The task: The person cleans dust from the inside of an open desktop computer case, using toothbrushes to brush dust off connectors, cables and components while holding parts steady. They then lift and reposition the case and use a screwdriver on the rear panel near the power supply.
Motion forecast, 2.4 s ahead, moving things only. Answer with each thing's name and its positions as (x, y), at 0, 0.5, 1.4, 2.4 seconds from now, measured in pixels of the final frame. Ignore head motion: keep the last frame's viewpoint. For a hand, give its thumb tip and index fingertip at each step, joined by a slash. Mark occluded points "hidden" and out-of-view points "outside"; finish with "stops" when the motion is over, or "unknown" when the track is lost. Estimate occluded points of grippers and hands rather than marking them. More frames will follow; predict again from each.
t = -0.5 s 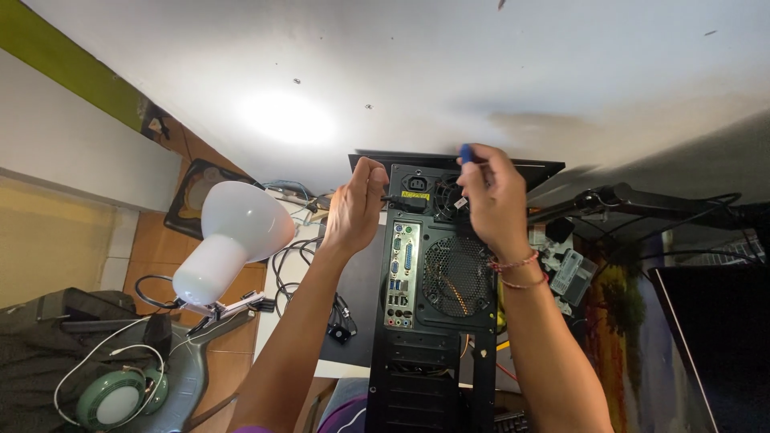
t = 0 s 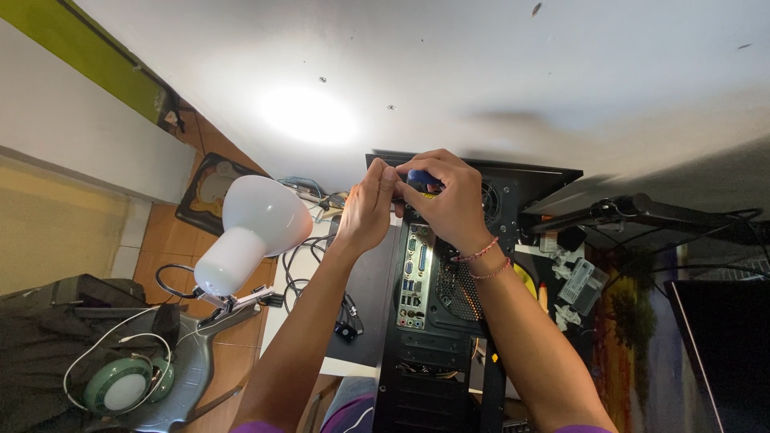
blue-handled screwdriver: (420, 179) (417, 183) (455, 171) (454, 167)
left hand: (390, 167)/(391, 189) (388, 165)/(390, 187) (416, 179)/(409, 164) (416, 181)/(409, 165)
right hand: (395, 185)/(400, 169) (398, 182)/(399, 170) (445, 173)/(443, 168) (441, 167)/(443, 169)

